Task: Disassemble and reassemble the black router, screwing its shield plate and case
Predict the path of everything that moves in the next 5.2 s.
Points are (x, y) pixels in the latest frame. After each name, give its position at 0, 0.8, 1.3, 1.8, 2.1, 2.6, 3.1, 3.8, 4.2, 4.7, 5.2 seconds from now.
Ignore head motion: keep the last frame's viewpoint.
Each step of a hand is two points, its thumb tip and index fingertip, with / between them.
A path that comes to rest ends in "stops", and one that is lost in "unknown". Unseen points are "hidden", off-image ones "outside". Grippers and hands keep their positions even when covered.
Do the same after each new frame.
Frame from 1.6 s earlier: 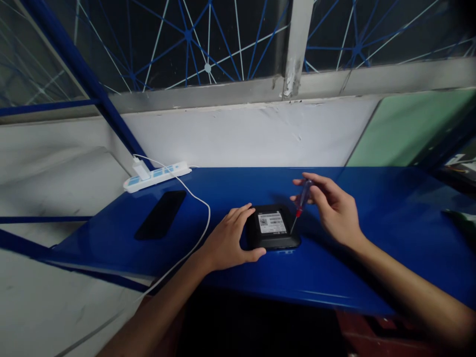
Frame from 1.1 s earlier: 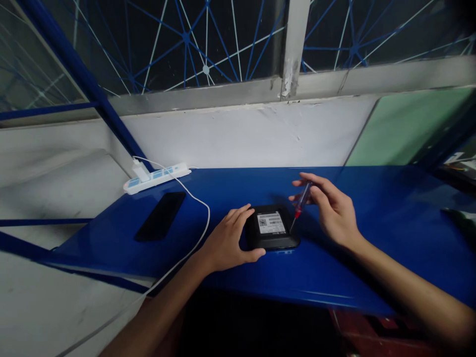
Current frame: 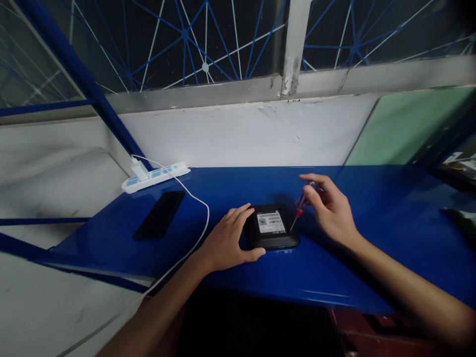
clear purple and red screwdriver: (301, 206) (300, 206) (300, 207) (302, 206) (293, 203) (282, 211) (279, 211) (282, 214) stops
left hand: (262, 252)/(256, 210) (262, 252)/(256, 210) (263, 253)/(256, 210) (264, 254)/(255, 210) (269, 262)/(261, 214) stops
right hand: (305, 188)/(299, 177) (311, 186)/(299, 173) (302, 189)/(299, 177) (301, 188)/(301, 176) (300, 189)/(302, 174) (288, 204)/(289, 186) (292, 203)/(288, 181) (291, 208)/(286, 193) (297, 204)/(288, 181) (293, 206)/(284, 188) (294, 205)/(286, 195)

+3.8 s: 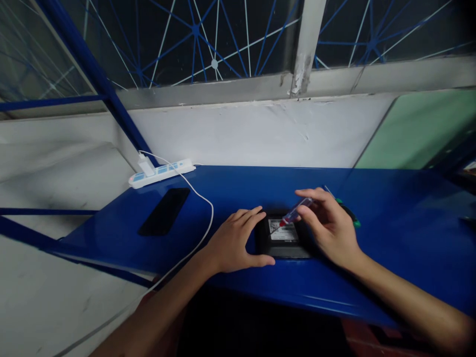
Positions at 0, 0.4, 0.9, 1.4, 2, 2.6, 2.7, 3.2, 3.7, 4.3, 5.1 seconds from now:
clear purple and red screwdriver: (289, 216) (287, 215) (288, 215) (288, 218) (287, 215) (287, 216) (288, 216) (287, 216) (311, 199) (315, 199) (311, 200)
left hand: (275, 266)/(267, 215) (275, 267)/(267, 216) (275, 266)/(267, 216) (275, 266)/(268, 216) (274, 267)/(267, 216) (275, 267)/(267, 216) (274, 266)/(267, 215) (275, 267)/(267, 216) (272, 272)/(269, 218) (274, 277)/(270, 222) (273, 276)/(270, 221)
right hand: (299, 210)/(294, 194) (306, 207)/(297, 182) (302, 208)/(293, 189) (302, 207)/(294, 197) (301, 207)/(297, 182) (305, 206)/(297, 182) (303, 207)/(298, 185) (298, 211)/(295, 184) (318, 186)/(323, 170) (319, 186)/(322, 169) (323, 183)/(320, 170)

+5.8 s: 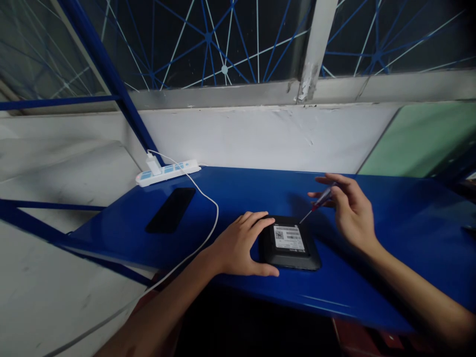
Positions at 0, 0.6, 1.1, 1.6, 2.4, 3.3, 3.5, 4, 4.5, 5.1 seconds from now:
black router with white label: (290, 243) (291, 243) (290, 243) (290, 242) (290, 243) (282, 233) stops
clear purple and red screwdriver: (318, 204) (318, 203) (317, 203) (317, 203) (316, 202) (314, 212) (312, 213) (313, 215) stops
right hand: (332, 187)/(326, 176) (329, 187)/(329, 174) (325, 189)/(325, 176) (326, 188)/(328, 178) (322, 190)/(325, 175) (316, 198)/(319, 180) (316, 200)/(317, 183) (316, 199)/(321, 190) (324, 197)/(319, 186) (329, 195)/(319, 186)

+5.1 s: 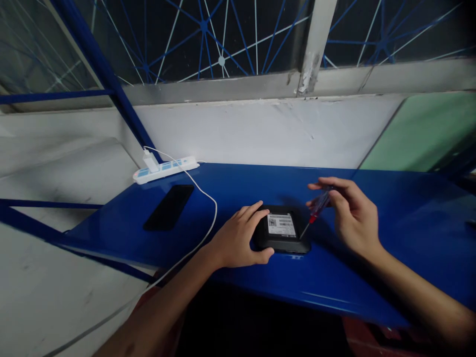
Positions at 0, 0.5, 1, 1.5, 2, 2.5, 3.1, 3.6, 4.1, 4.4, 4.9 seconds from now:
clear purple and red screwdriver: (315, 211) (313, 212) (314, 212) (314, 212) (314, 211) (314, 211) (307, 203) (279, 204) stops
right hand: (330, 190)/(319, 181) (316, 195)/(316, 184) (323, 192)/(317, 185) (326, 190)/(317, 183) (328, 189)/(316, 181) (323, 191)/(317, 177) (311, 189)/(314, 167) (282, 194)/(282, 174) (286, 194)/(283, 178) stops

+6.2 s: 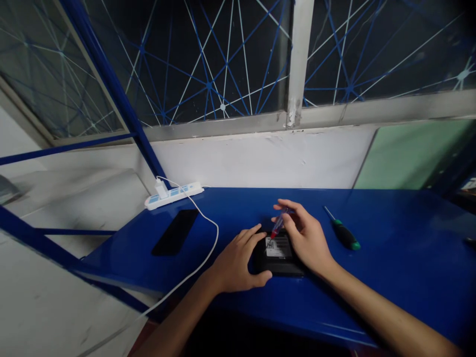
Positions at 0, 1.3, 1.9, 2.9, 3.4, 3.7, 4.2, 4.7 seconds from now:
clear purple and red screwdriver: (277, 228) (311, 222) (309, 231) stops
green and black screwdriver: (342, 231) hidden (340, 229) (325, 221) (317, 225) (316, 226) (324, 230) (340, 238)
right hand: (284, 213)/(278, 200) (304, 209)/(303, 205) (343, 231)/(354, 232) (339, 210)/(344, 190) (336, 216)/(338, 197) (334, 216)/(337, 198) (343, 227)/(344, 202) (361, 241)/(366, 219)

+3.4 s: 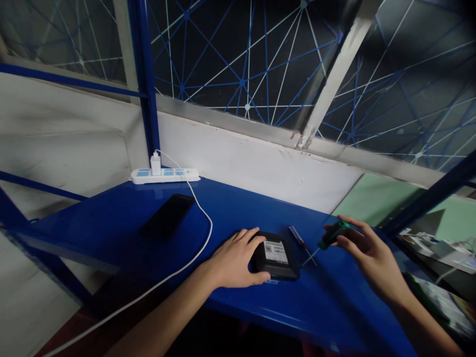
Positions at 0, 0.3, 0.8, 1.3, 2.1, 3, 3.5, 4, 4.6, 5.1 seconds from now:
green and black screwdriver: (329, 238) (328, 239) (330, 243) (337, 252) (347, 296) (328, 286) (328, 282) (334, 288) (335, 286) (334, 284)
left hand: (271, 281)/(267, 238) (270, 281)/(266, 238) (271, 282)/(267, 236) (269, 283)/(265, 236) (268, 281)/(265, 233) (269, 282)/(265, 235) (268, 282)/(264, 232) (267, 282)/(266, 230) stops
right hand: (339, 233)/(338, 219) (338, 234)/(337, 219) (340, 244)/(340, 224) (350, 258)/(353, 241) (359, 313)/(352, 296) (337, 298)/(326, 284) (340, 292)/(324, 279) (342, 301)/(331, 288) (343, 296)/(329, 283) (344, 293)/(327, 279)

